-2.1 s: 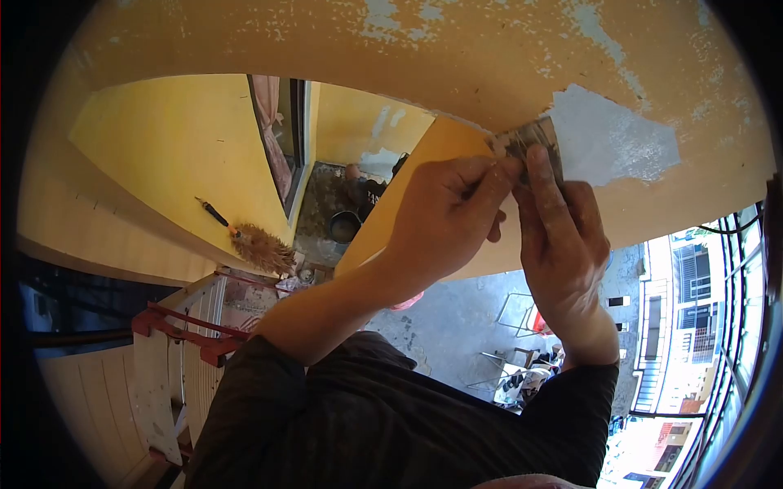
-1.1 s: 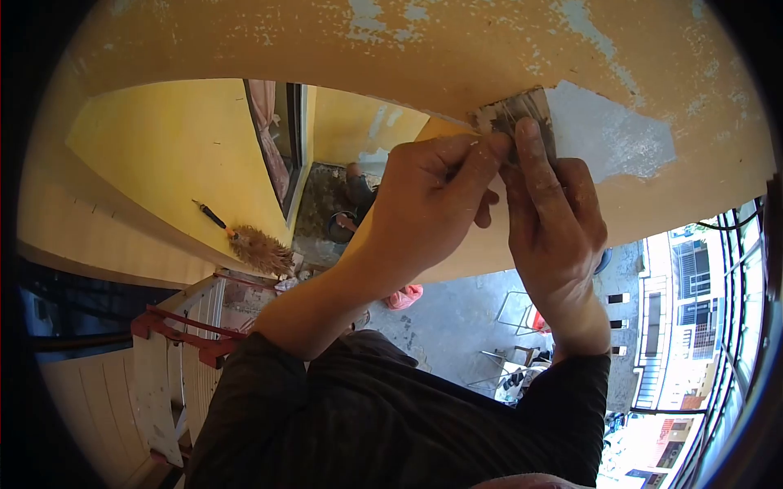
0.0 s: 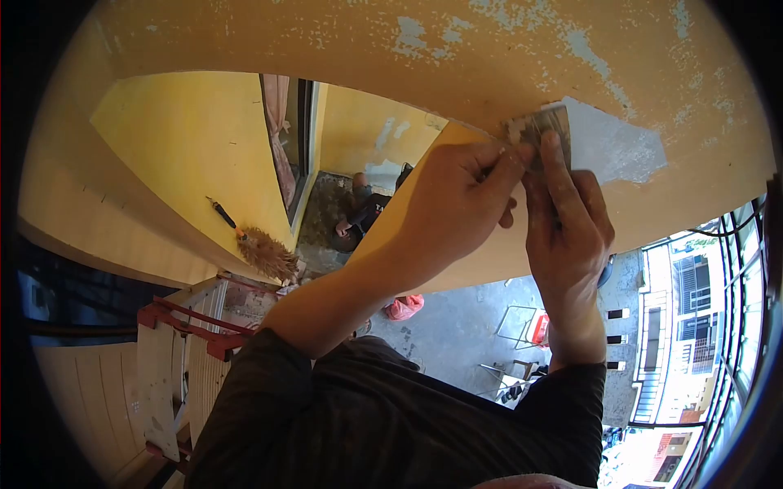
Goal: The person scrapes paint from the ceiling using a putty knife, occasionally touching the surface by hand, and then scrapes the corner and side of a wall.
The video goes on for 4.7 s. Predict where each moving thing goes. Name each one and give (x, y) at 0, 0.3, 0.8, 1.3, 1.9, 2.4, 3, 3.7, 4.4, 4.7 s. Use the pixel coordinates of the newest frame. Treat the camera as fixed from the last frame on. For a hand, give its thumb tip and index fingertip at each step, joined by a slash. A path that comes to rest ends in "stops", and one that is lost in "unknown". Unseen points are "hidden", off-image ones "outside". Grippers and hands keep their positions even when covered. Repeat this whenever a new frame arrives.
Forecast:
metal putty knife: (546, 154) (541, 148) (536, 150) (538, 147) (538, 151) (536, 153) (531, 133) (543, 151) (549, 154) (557, 152)
left hand: (526, 159)/(523, 186) (520, 158)/(518, 181) (513, 145)/(515, 173) (520, 145)/(524, 170) (526, 141)/(516, 171) (523, 139)/(516, 171) (520, 124)/(508, 169) (530, 144)/(524, 151) (538, 141)/(523, 159) (549, 143)/(536, 155)
right hand: (536, 179)/(547, 132) (533, 175)/(545, 129) (528, 177)/(542, 131) (532, 176)/(551, 128) (528, 174)/(548, 128) (520, 173)/(547, 127) (525, 159)/(545, 109) (525, 180)/(562, 134) (536, 178)/(576, 135) (537, 176)/(573, 135)

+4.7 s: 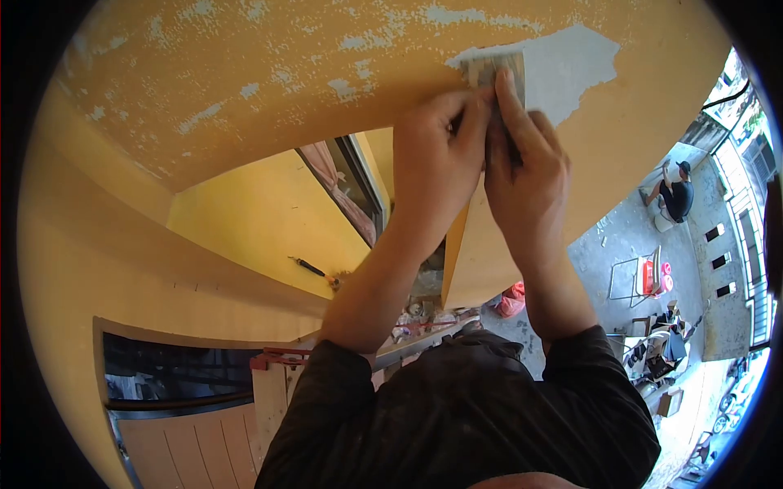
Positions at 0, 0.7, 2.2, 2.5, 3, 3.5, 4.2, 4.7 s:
metal putty knife: (500, 98) (507, 100) (503, 90) (501, 75) (512, 111) (532, 78) stops
left hand: (484, 95)/(490, 110) (496, 90)/(498, 112) (489, 81)/(482, 113) (488, 78)/(484, 97) (503, 110)/(497, 132) (519, 76)/(519, 92) (525, 71)/(521, 91) (519, 84)/(510, 103)
right hand: (499, 126)/(500, 77) (508, 118)/(509, 69) (500, 109)/(507, 62) (500, 106)/(503, 61) (513, 139)/(521, 93) (529, 107)/(540, 57) stops

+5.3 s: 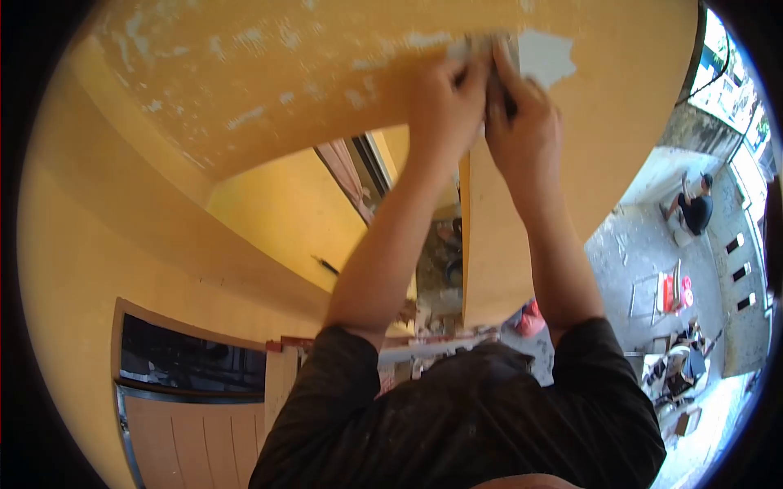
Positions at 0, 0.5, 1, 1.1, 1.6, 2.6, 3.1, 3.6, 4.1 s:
metal putty knife: (495, 68) (528, 158) (550, 294) (550, 306) (550, 344) (496, 210) (516, 148) (508, 140) (498, 137)
left hand: (484, 58)/(483, 82) (519, 168)/(515, 177) (468, 316)/(465, 311) (455, 315)/(449, 311) (434, 260)/(423, 257) (480, 202)/(487, 214) (485, 147)/(498, 170) (484, 141)/(493, 162) (472, 134)/(474, 164)
right hand: (496, 89)/(497, 50) (527, 184)/(533, 146) (551, 382)/(555, 377) (548, 394)/(553, 388) (546, 364)/(547, 359) (508, 232)/(498, 213) (592, 209)/(586, 166) (560, 192)/(560, 201) (559, 188)/(547, 195)

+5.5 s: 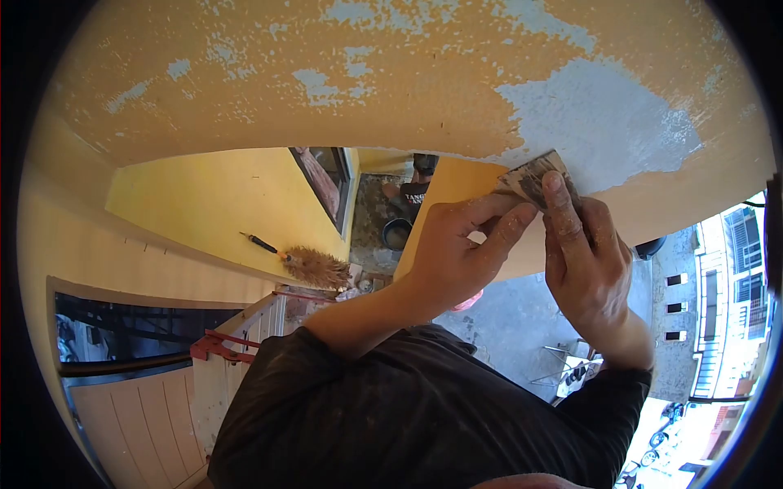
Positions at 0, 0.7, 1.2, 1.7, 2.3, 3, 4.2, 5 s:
metal putty knife: (553, 196) (549, 196) (547, 190) (548, 193) (536, 186) (542, 186) (527, 203) (539, 185)
left hand: (526, 212)/(529, 213) (496, 194)/(486, 191) (493, 192)/(484, 190) (492, 195)/(483, 197) (488, 196)/(485, 191) (483, 195)/(481, 190) (458, 206)/(456, 202) (486, 181)/(486, 177)
right hand: (559, 225)/(545, 176) (554, 214)/(532, 172) (565, 218)/(536, 172) (561, 219)/(539, 179) (562, 223)/(539, 176) (559, 219)/(544, 174) (547, 232)/(530, 191) (556, 216)/(533, 169)

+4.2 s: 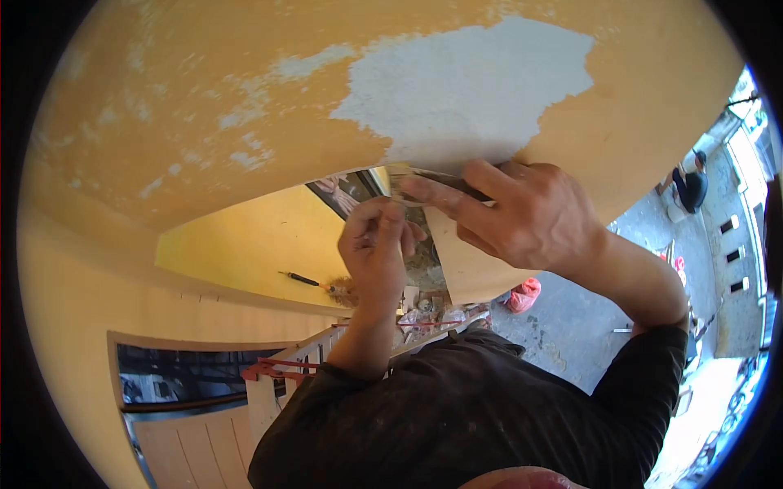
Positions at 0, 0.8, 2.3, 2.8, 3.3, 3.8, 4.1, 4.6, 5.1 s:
metal putty knife: (440, 185) (440, 165) (442, 164) (443, 162) (444, 166) (446, 168) (469, 168) (443, 156) (448, 156)
left hand: (392, 206)/(395, 203) (392, 179)/(402, 175) (400, 182)/(405, 175) (402, 184)/(406, 175) (404, 189)/(409, 179) (395, 204)/(396, 195) (405, 202)/(408, 180) (401, 172)/(407, 171) (409, 173)/(413, 174)
right hand: (486, 206)/(424, 174) (481, 188)/(415, 155) (479, 179)/(415, 149) (482, 180)/(414, 149) (471, 181)/(415, 151) (472, 182)/(429, 146) (481, 176)/(485, 175) (443, 158)/(464, 155) (446, 158)/(476, 164)

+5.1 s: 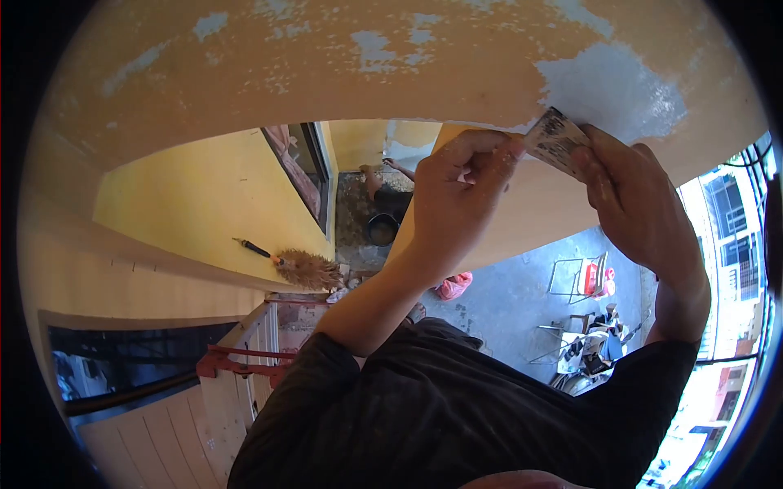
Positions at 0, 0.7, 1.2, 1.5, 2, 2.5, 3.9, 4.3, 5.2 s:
metal putty knife: (569, 148) (566, 147) (562, 152) (550, 151) (555, 155) (535, 143) (543, 156) (542, 155) (556, 167)
left hand: (518, 149)/(509, 151) (516, 147)/(509, 149) (513, 152)/(507, 151) (505, 151)/(499, 151) (508, 154)/(502, 156) (488, 151)/(491, 152) (493, 155)/(493, 152) (492, 153)/(492, 150) (498, 164)/(492, 159)
right hand: (582, 152)/(585, 163) (585, 151)/(586, 164) (579, 164)/(580, 163) (575, 165)/(579, 170) (574, 165)/(572, 166) (595, 191)/(585, 183) (567, 176)/(567, 178) (568, 177)/(572, 177) (576, 202)/(570, 162)

